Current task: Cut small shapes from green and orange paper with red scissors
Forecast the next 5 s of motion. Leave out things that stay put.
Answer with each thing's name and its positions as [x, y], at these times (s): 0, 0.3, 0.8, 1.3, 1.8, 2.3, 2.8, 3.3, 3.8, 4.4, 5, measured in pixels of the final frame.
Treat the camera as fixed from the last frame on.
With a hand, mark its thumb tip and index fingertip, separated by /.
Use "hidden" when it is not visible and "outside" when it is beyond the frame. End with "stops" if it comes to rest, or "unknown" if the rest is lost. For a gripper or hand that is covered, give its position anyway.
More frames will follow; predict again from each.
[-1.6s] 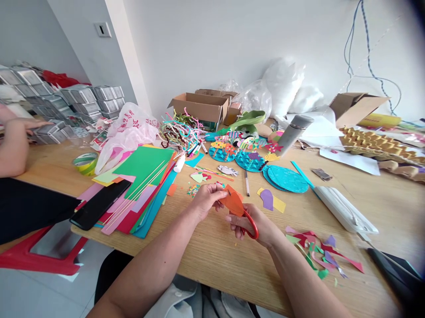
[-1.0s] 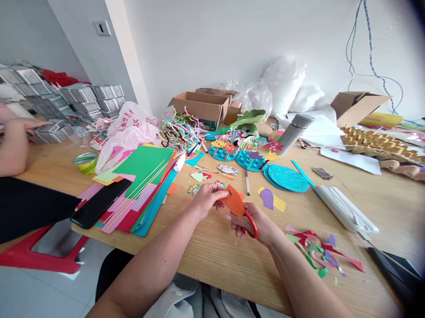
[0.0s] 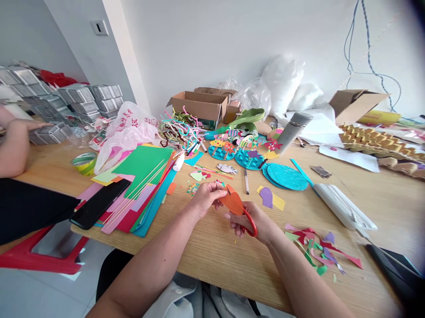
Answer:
orange paper piece: [232, 201] [232, 201] [231, 202] [231, 203] [231, 204] [231, 206] [228, 206] [226, 208] [226, 209] [222, 207] [222, 207]

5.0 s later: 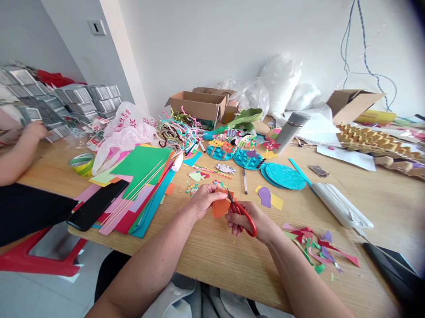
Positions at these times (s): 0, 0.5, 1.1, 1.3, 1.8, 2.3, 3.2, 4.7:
orange paper piece: [220, 207] [220, 206] [218, 202] [217, 201] [218, 196] [219, 195] [223, 184] [218, 184]
right hand: [224, 217]/[230, 220] [225, 215]/[230, 221] [223, 215]/[232, 222] [223, 215]/[232, 222] [224, 214]/[232, 223] [225, 213]/[232, 223] [227, 205]/[232, 216] [225, 205]/[227, 218]

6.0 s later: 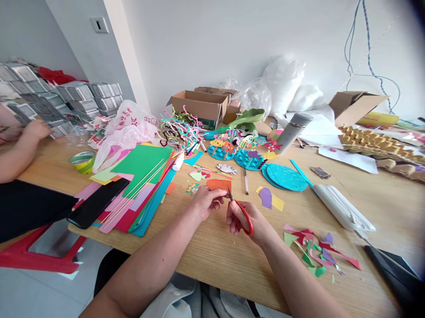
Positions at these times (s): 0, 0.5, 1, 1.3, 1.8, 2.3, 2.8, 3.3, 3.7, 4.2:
orange paper piece: [219, 185] [219, 185] [220, 184] [220, 185] [220, 184] [222, 186] [222, 186] [223, 189] [224, 189] [221, 198]
left hand: [227, 192]/[227, 191] [227, 192]/[227, 190] [227, 192]/[227, 191] [227, 193]/[227, 192] [227, 192]/[227, 191] [228, 193]/[228, 193] [228, 193]/[228, 193] [221, 183]/[218, 181] [221, 187]/[218, 181] [224, 190]/[222, 191]

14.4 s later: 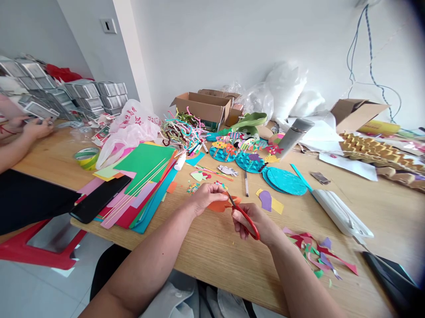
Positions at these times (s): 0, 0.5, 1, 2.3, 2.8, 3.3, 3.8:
orange paper piece: [219, 206] [226, 193] [222, 185] stops
left hand: [229, 198]/[227, 197] [227, 196]/[226, 194] [226, 189]/[223, 190] [229, 193]/[230, 192] [231, 194]/[232, 193] [229, 193]/[228, 193] [229, 193]/[228, 193]
right hand: [227, 215]/[237, 225] [232, 204]/[238, 219] [231, 200]/[232, 217] [228, 203]/[230, 217] stops

